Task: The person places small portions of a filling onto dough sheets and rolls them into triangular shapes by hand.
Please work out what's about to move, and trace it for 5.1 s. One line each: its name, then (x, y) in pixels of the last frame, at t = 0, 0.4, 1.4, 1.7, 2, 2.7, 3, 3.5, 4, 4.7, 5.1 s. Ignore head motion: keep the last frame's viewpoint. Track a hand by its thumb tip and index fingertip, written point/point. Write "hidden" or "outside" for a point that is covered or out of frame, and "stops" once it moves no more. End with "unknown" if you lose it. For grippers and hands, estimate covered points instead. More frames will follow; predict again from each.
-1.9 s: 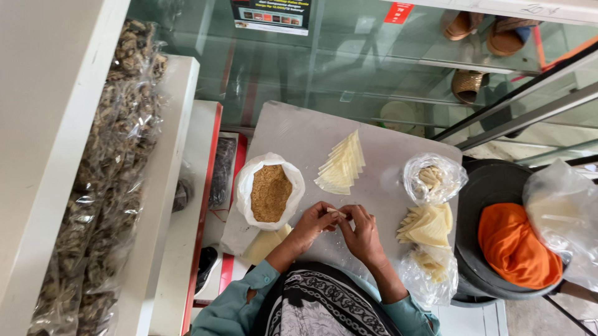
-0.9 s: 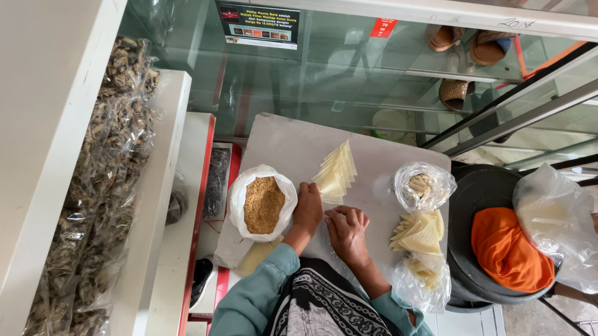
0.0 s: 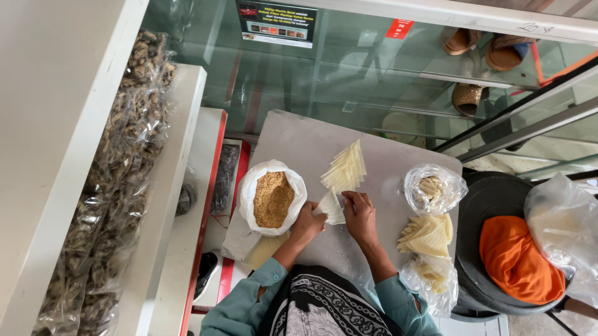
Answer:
right hand: (346, 199)/(344, 193) (272, 218)/(279, 196) (299, 198)/(298, 199) (327, 211)/(328, 209) (334, 222)/(326, 211) (344, 220)/(344, 216) (342, 220)/(347, 216) (342, 221)/(346, 218) (338, 219)/(332, 214) (333, 230)/(330, 218) (332, 232)/(331, 217)

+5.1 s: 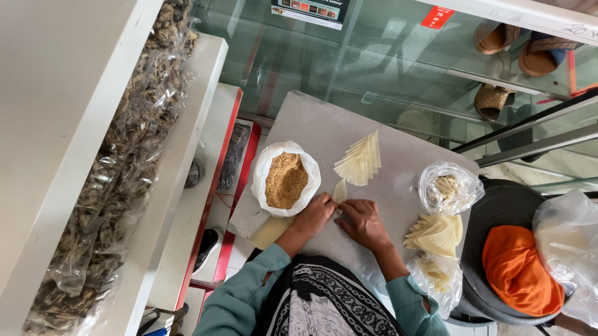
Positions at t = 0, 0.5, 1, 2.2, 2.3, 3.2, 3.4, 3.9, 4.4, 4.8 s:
left hand: (331, 212)/(335, 204) (328, 205)/(334, 201) (335, 199)/(334, 194) (332, 198)/(334, 195) stops
right hand: (341, 221)/(342, 206) (344, 204)/(343, 199) (342, 211)/(342, 202) (341, 201)/(341, 198) (341, 200)/(342, 196) (342, 203)/(345, 196) (341, 200)/(344, 198) (342, 199)/(343, 195) (342, 199)/(342, 196) (343, 199)/(345, 191)

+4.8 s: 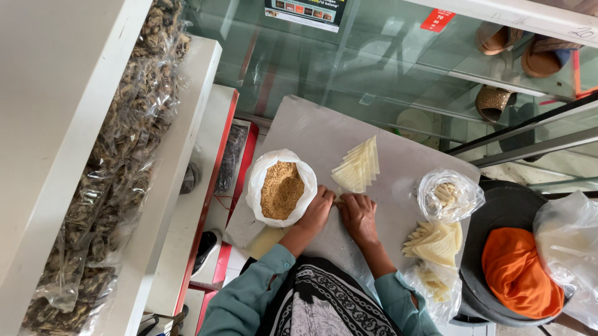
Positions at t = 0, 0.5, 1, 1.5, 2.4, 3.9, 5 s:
triangular dough sheet: (337, 199) (334, 204) (331, 200) (335, 197) (343, 218) (366, 232) hidden
left hand: (327, 202)/(331, 198) (331, 206)/(328, 202) (322, 204)/(324, 198) (321, 206)/(323, 198) (342, 220)/(341, 210) (362, 233)/(362, 230) (338, 214)/(336, 197)
right hand: (341, 204)/(343, 196) (345, 225)/(341, 206) (343, 215)/(339, 191) (357, 208)/(343, 181) (346, 221)/(345, 219) (367, 240)/(373, 231) (340, 190)/(343, 178)

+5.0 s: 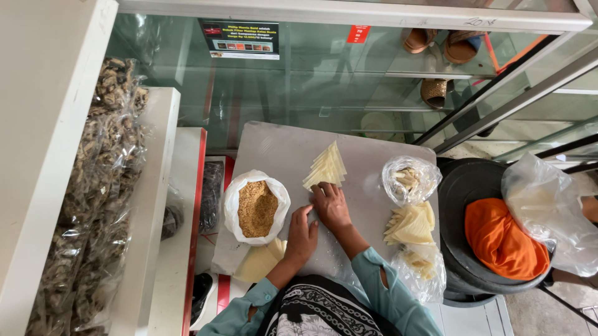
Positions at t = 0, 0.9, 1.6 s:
triangular dough sheet: (322, 175) (323, 181) (321, 191)
left hand: (316, 223)/(311, 207) (319, 211)/(315, 193) (312, 204)/(314, 203)
right hand: (315, 199)/(314, 188) (340, 181)/(341, 181) (335, 203)/(332, 199)

